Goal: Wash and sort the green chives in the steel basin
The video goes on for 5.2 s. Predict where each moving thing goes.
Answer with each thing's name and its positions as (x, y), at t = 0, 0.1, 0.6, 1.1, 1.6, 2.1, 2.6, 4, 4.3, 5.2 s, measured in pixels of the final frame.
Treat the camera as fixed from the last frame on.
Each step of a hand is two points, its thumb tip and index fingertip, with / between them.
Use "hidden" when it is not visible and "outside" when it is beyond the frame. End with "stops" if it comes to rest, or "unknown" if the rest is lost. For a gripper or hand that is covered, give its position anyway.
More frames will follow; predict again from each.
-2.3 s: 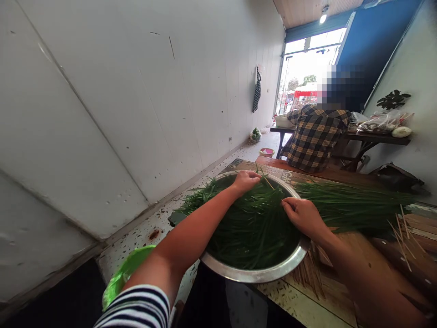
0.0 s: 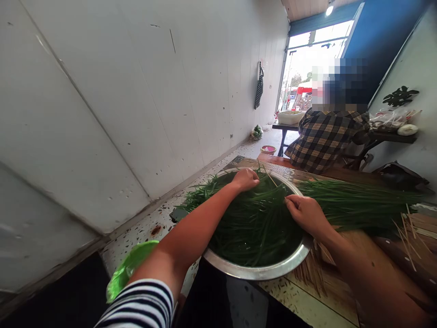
left hand: (257, 181)/(258, 182) (258, 180)/(259, 181) (262, 176)/(264, 177) (270, 184)/(274, 185) (261, 190)/(259, 188) (261, 186)/(258, 187) (264, 176)/(265, 175) stops

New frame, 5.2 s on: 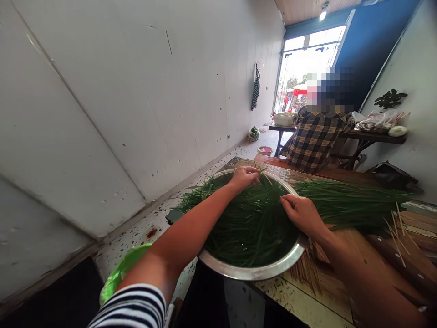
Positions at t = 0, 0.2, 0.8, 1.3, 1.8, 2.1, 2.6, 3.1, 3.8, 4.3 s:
left hand: (260, 174)/(262, 173) (260, 176)/(262, 173) (265, 186)/(269, 182) (255, 186)/(254, 185) (256, 190)/(257, 189) (257, 190)/(258, 187) (255, 188)/(255, 187) (257, 182)/(255, 184) (260, 176)/(261, 175) (261, 176)/(261, 177)

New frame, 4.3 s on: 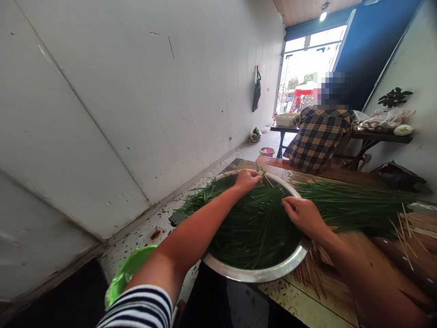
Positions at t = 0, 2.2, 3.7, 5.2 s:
left hand: (263, 177)/(263, 178) (245, 183)/(249, 185) (254, 182)/(255, 184) (258, 181)/(258, 178)
right hand: (283, 202)/(280, 207) (300, 193)/(295, 200) (282, 198)/(279, 204) (283, 198)/(279, 204)

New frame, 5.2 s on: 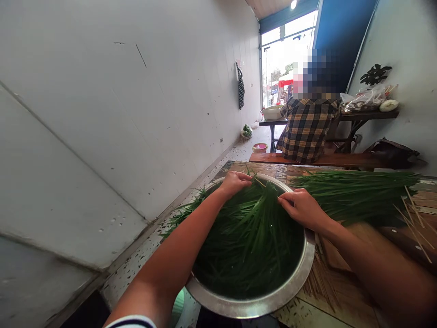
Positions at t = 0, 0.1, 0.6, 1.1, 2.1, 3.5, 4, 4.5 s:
left hand: (252, 184)/(252, 179) (254, 184)/(254, 180) (247, 187)/(245, 185) (248, 183)/(249, 182) (244, 187)/(248, 179) (262, 191)/(265, 191) (254, 180)/(255, 181) (253, 180)/(253, 180)

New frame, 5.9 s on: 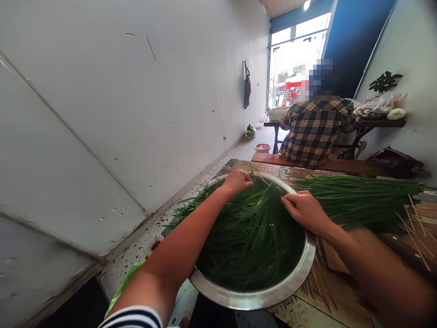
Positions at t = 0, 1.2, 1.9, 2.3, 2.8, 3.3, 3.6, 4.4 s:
left hand: (252, 184)/(252, 184) (256, 180)/(256, 180) (256, 181)/(255, 179) (256, 181)/(256, 179) (261, 187)/(264, 183) (252, 187)/(259, 179) (256, 179)/(255, 176) (258, 179)/(257, 176)

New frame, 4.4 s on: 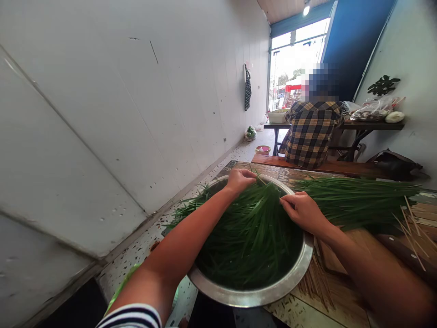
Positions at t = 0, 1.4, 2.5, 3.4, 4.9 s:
bunch of green chives on a bamboo skewer: (267, 216) (266, 217) (267, 202) (257, 226) (257, 223)
left hand: (257, 180)/(256, 178) (254, 180)/(255, 180) (271, 179)/(275, 171) (253, 186)/(251, 186) (248, 183)/(251, 185)
right hand: (281, 200)/(279, 208) (281, 201)/(280, 208) (288, 191)/(282, 190) (283, 210)/(288, 221) (282, 206)/(285, 216)

